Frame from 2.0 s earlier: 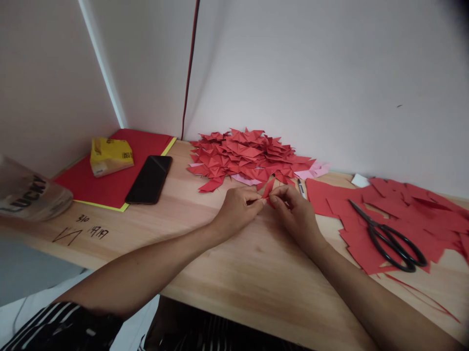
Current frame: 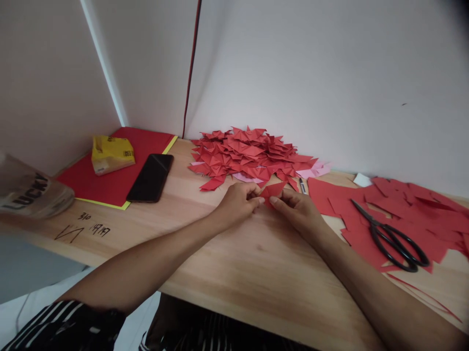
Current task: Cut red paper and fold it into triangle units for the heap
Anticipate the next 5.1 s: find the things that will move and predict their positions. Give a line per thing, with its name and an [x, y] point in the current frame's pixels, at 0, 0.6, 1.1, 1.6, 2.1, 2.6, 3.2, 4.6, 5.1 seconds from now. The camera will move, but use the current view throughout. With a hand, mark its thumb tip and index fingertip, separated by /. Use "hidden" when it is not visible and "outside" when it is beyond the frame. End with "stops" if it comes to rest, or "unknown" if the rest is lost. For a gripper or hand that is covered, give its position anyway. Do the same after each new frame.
left hand: [264, 201]/[259, 203] [262, 204]/[259, 207] [264, 202]/[260, 207] [264, 203]/[254, 208] [266, 201]/[255, 208] [266, 200]/[257, 206] [271, 193]/[263, 205] [271, 198]/[271, 193] [272, 195]/[266, 194]

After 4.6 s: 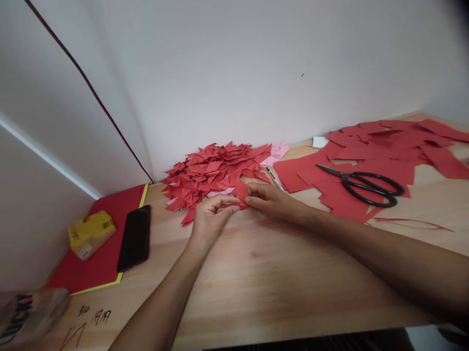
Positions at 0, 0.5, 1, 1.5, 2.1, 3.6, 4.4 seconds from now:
right hand: [245, 199]/[254, 205] [244, 201]/[253, 207] [245, 203]/[253, 208] [246, 206]/[249, 214] [245, 206]/[247, 212] [247, 210]/[248, 214] [243, 211]/[247, 219]

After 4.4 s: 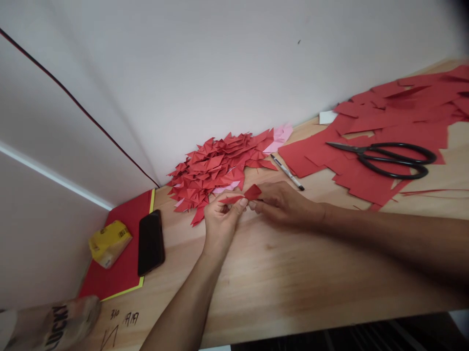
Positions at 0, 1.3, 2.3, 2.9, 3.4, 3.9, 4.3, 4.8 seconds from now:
folded red paper piece: [245, 196] [245, 195] [247, 202] [248, 200] [250, 203] stops
right hand: [251, 204]/[257, 212] [250, 206]/[259, 212] [249, 202]/[250, 203] [252, 197]/[248, 196] [253, 195]/[249, 198] [252, 194]/[248, 194] [250, 195]/[255, 199] [249, 194]/[254, 200]

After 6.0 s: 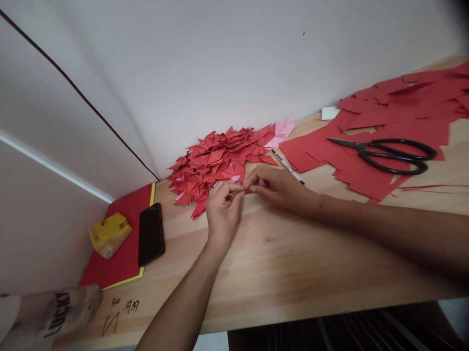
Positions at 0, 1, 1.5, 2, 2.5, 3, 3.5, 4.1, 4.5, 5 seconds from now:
folded red paper piece: [248, 188] [252, 178] [251, 177] [250, 177] [242, 176] stops
left hand: [243, 192]/[245, 193] [247, 195]/[252, 200] [249, 196]/[253, 199] [247, 193]/[250, 191] [242, 189]/[243, 190] [242, 188]/[243, 186] [242, 189]/[245, 185] [247, 190]/[247, 187] [247, 191]/[246, 191] [247, 189]/[248, 187]
right hand: [252, 188]/[249, 189] [247, 190]/[254, 198] [248, 181]/[262, 193] [250, 180]/[264, 194] [251, 182]/[251, 191] [250, 184]/[250, 182] [250, 185]/[252, 186] stops

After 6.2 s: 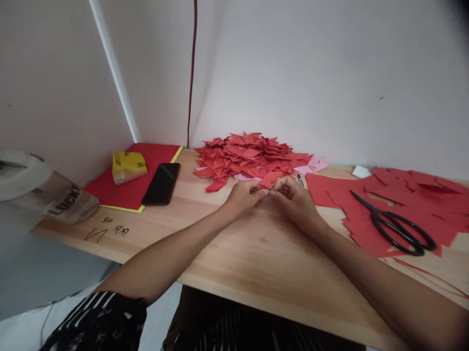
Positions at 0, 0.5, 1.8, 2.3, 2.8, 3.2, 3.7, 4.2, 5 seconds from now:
left hand: [269, 192]/[259, 199] [262, 193]/[258, 202] [259, 189]/[259, 196] [264, 194]/[268, 198] [267, 194]/[269, 200] [266, 195]/[268, 203] [264, 193]/[263, 201] stops
right hand: [268, 191]/[276, 190] [265, 193]/[268, 193] [268, 196]/[266, 189] [271, 193]/[271, 194] [270, 191]/[271, 194] [268, 192]/[270, 195] [268, 193]/[268, 193] [268, 196]/[271, 202] [268, 196]/[272, 203]

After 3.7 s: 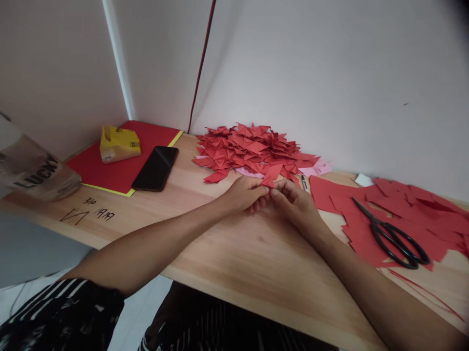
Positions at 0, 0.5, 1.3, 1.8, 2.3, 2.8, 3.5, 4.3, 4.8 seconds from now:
left hand: [267, 191]/[266, 199] [268, 193]/[264, 202] [267, 192]/[263, 201] [267, 192]/[265, 199] [266, 197]/[263, 200] [267, 193]/[262, 199] [271, 195]/[269, 189] [272, 192]/[263, 182] [273, 195]/[269, 189]
right hand: [272, 190]/[272, 191] [271, 194]/[274, 200] [272, 194]/[275, 202] [272, 194]/[272, 201] [271, 197]/[275, 203] [271, 197]/[277, 205] [272, 192]/[275, 204] [273, 190]/[274, 192] [275, 186]/[276, 200]

